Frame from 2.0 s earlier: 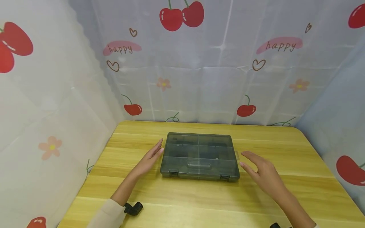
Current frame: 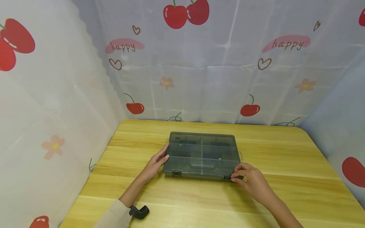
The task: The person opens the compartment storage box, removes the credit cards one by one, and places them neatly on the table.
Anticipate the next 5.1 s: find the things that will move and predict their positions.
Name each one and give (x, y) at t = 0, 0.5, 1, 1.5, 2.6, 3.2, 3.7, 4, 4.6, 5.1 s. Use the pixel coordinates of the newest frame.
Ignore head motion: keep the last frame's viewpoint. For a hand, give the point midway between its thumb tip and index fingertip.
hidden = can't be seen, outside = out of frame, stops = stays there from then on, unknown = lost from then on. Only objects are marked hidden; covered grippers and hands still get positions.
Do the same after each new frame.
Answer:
right hand: (233, 181) (233, 183) (232, 186) (223, 178) (182, 174) (179, 173) stops

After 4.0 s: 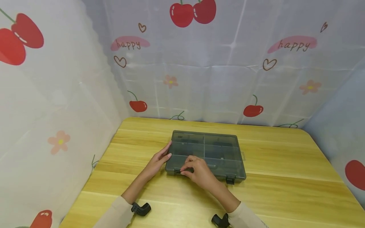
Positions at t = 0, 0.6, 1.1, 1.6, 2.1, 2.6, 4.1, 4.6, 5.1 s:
left hand: (173, 148) (173, 148) (173, 148) (173, 148) (173, 148) (173, 148) (167, 161) stops
right hand: (182, 173) (182, 173) (182, 174) (182, 178) (181, 176) (193, 170) (241, 171) stops

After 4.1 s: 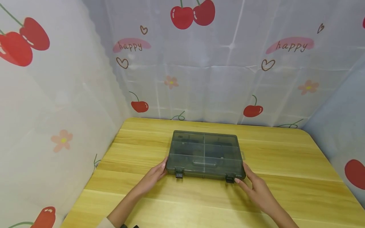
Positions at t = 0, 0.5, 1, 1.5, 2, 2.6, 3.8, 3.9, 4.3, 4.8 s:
translucent gray compartment storage box: (205, 155) (205, 155) (205, 155) (205, 157) (206, 159) (205, 162) stops
right hand: (241, 170) (242, 171) (242, 171) (243, 172) (244, 172) (245, 174) (250, 170) (250, 169) (251, 164) (253, 154)

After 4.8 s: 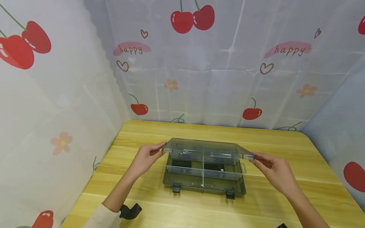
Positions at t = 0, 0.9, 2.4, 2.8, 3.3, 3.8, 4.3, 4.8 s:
left hand: (168, 147) (170, 133) (174, 131) (175, 133) (176, 132) (175, 134) (174, 137) (174, 140)
right hand: (252, 156) (252, 137) (242, 133) (239, 136) (238, 134) (237, 135) (236, 139) (235, 142)

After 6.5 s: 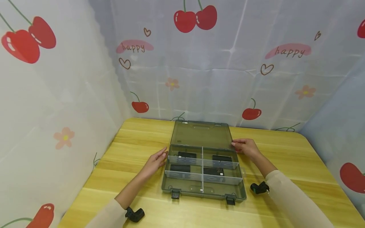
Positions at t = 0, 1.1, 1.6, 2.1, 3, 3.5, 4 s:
right hand: (234, 142) (239, 142) (236, 146) (232, 151) (232, 148) (229, 148) (228, 150)

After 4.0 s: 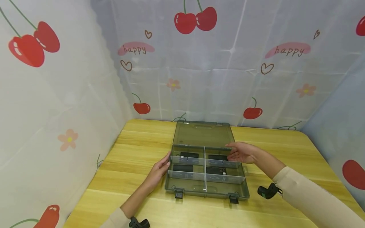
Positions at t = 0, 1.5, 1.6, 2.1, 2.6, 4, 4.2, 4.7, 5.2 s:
black credit card: (218, 158) (216, 157) (216, 157) (216, 156) (216, 156) (222, 152) (224, 150) (231, 148) (238, 144)
right hand: (230, 149) (225, 150) (225, 151) (225, 151) (224, 151) (233, 148) (236, 146) (243, 143) (250, 140)

